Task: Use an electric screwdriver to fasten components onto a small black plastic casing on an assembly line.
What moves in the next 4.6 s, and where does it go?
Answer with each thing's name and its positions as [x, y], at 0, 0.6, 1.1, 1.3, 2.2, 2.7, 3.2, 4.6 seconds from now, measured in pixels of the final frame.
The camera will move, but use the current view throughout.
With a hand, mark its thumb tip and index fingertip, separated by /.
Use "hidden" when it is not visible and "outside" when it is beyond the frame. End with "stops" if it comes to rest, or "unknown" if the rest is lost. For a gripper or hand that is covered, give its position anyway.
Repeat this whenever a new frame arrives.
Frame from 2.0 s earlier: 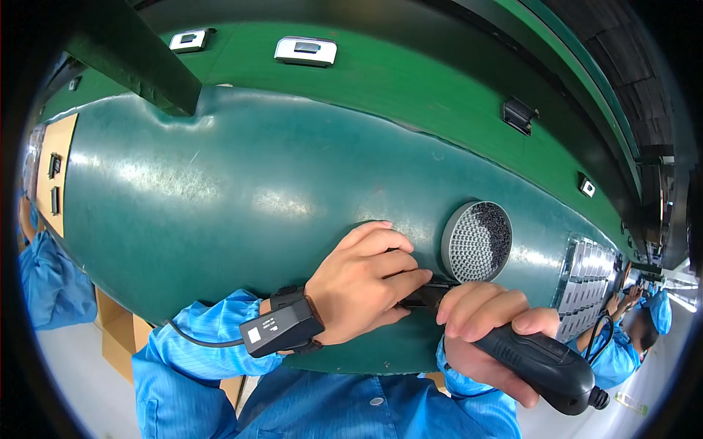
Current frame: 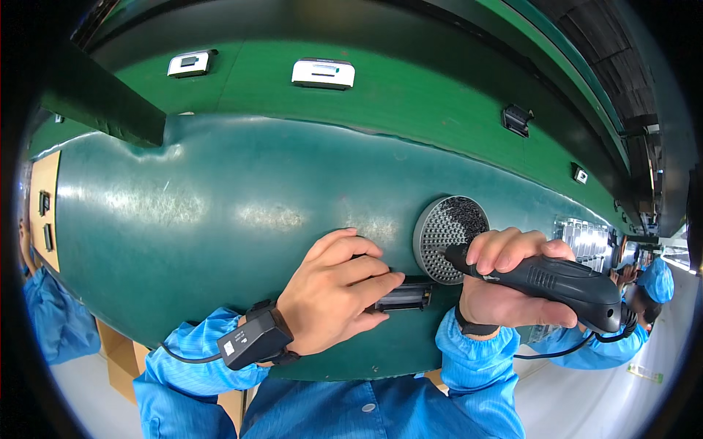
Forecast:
black electric screwdriver: [544, 280] [557, 314] [555, 311] [555, 326] [511, 338] [508, 341] [535, 356] [553, 319]
small black and white plastic casing: [398, 296] [427, 301] [427, 301] [427, 301] [408, 287] [406, 289] [411, 307] [412, 305]
left hand: [377, 317]/[400, 280] [409, 328]/[420, 311] [407, 328]/[411, 315] [405, 331]/[411, 316] [384, 317]/[402, 278] [384, 319]/[401, 280] [388, 335]/[405, 296] [413, 348]/[417, 344]
right hand: [570, 340]/[560, 242] [605, 343]/[588, 276] [602, 335]/[582, 275] [598, 357]/[578, 298] [517, 404]/[533, 326] [512, 404]/[529, 324] [535, 402]/[529, 325] [600, 330]/[590, 277]

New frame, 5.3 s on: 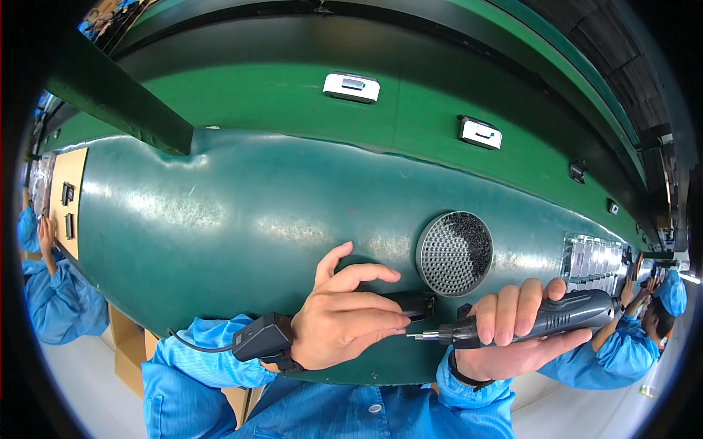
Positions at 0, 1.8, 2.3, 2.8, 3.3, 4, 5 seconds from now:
black electric screwdriver: [533, 319] [517, 345] [491, 374] [382, 373] [372, 370] [354, 378] [626, 284]
small black and white plastic casing: [404, 305] [404, 305] [398, 312] [390, 308] [387, 306] [382, 309] [433, 327]
left hand: [396, 334]/[400, 323] [386, 334]/[387, 326] [379, 349]/[389, 311] [357, 320]/[373, 296] [356, 314]/[369, 296] [355, 314]/[363, 300] [432, 359]/[473, 323]
right hand: [587, 335]/[565, 282] [572, 376]/[550, 315] [518, 424]/[509, 356] outside/[377, 382] outside/[367, 369] outside/[350, 370] [646, 309]/[631, 256]

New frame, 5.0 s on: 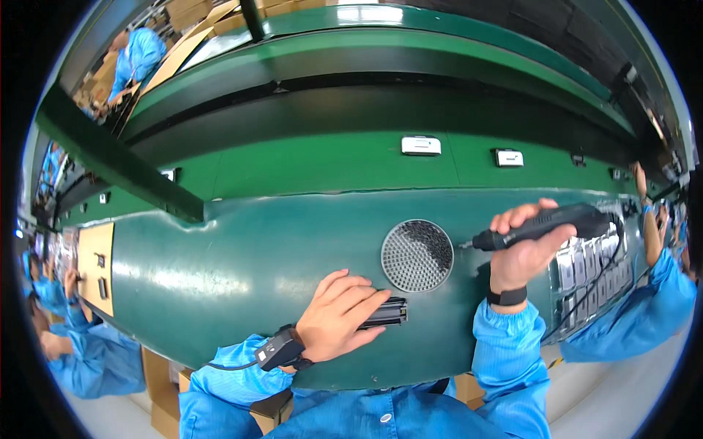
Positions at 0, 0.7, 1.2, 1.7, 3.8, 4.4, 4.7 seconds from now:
black electric screwdriver: [540, 226] [612, 233] [656, 364] [636, 344] [388, 287] [370, 297] [380, 305]
small black and white plastic casing: [382, 313] hidden hidden [354, 167] stops
small black and white plastic casing: [421, 145] [421, 145] [414, 143] [319, 278] [383, 318] stops
left hand: [374, 331]/[387, 292] [424, 143]/[422, 107] [483, 148]/[476, 112] [357, 325]/[367, 314] [343, 315]/[359, 293] [342, 314]/[358, 291] [338, 320]/[352, 297]
right hand: [577, 238]/[540, 200] [626, 241]/[590, 211] unknown

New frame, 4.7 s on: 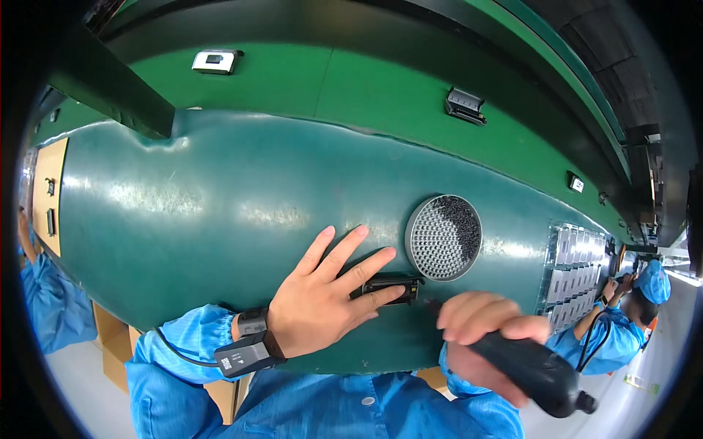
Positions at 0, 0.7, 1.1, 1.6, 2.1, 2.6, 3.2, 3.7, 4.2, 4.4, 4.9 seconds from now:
black electric screwdriver: [511, 357] [527, 264] [522, 278] [502, 325] [491, 316] [489, 317] [478, 326] [509, 333] [546, 285] [541, 280] [538, 289]
small black and white plastic casing: [389, 290] [394, 279] [390, 283] [393, 278] hidden hidden [386, 278] [400, 281] [401, 285] [400, 283] [390, 293]
left hand: [367, 317]/[399, 292] [369, 307]/[403, 260] [368, 310]/[390, 262] [370, 303]/[388, 265] unknown
right hand: [517, 411]/[517, 328] [563, 331]/[550, 228] [551, 344]/[546, 247] [520, 394]/[527, 309] [504, 383]/[509, 295] [500, 385]/[509, 297] [486, 396]/[498, 308] [498, 396]/[503, 312] [566, 348]/[563, 254] [562, 342]/[558, 249] [556, 354]/[548, 254]

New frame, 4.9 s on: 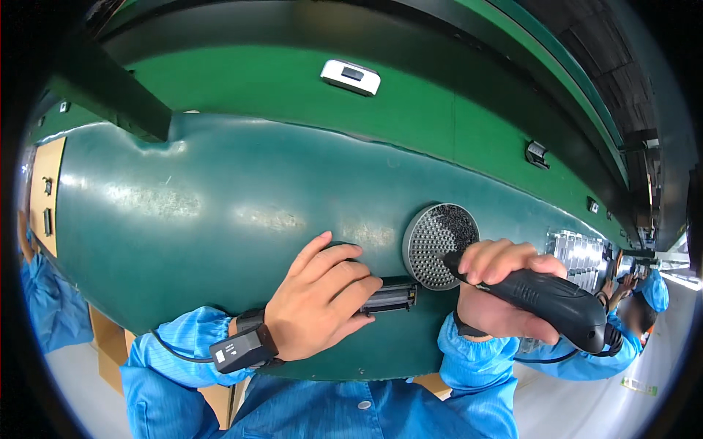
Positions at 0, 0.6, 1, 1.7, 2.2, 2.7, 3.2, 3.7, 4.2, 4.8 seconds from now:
black electric screwdriver: [533, 292] [429, 361] [396, 360] [517, 357] [533, 273] [524, 308] [436, 357] [408, 364] [490, 384] [639, 326]
small black and white plastic casing: [388, 296] [371, 300] [364, 303] [381, 302] [390, 289] [377, 296] [371, 297] [369, 296] [378, 312] [404, 71]
left hand: [361, 319]/[376, 282] [341, 322]/[351, 290] [334, 322]/[346, 291] [350, 325]/[369, 291] [361, 314]/[378, 279] [347, 318]/[362, 284] [338, 318]/[350, 286] [335, 318]/[348, 286] [361, 330]/[382, 298] [360, 102]/[367, 27]
right hand: [551, 355]/[543, 258] [454, 427]/[447, 340] [414, 426]/[404, 336] [538, 425]/[549, 333] [563, 334]/[555, 241] [563, 375]/[564, 275] [469, 413]/[431, 324] [429, 429]/[406, 333] [497, 438]/[469, 346] [644, 354]/[639, 296]

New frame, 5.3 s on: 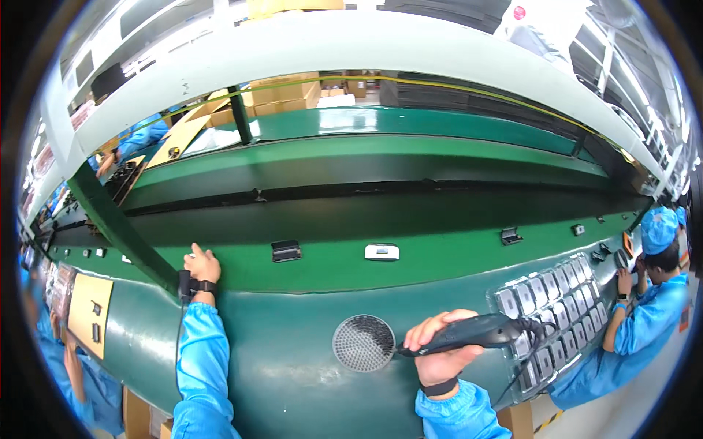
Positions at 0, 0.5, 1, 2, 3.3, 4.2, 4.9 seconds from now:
black electric screwdriver: [464, 334] [434, 346] [378, 350] [374, 335] [347, 360] [326, 362] [338, 364]
small black and white plastic casing: [217, 296] [256, 333] [310, 372] [324, 369] stops
left hand: [209, 254]/[192, 244] [270, 309]/[278, 286] [302, 389]/[310, 379] [309, 368]/[309, 363] [303, 372]/[303, 367] [303, 372]/[300, 367] [305, 375]/[307, 368]
right hand: [486, 355]/[448, 316] [455, 366]/[425, 326] [395, 374]/[374, 335] [387, 354]/[375, 321] [355, 378]/[348, 341] [330, 378]/[325, 352] [341, 386]/[338, 352]

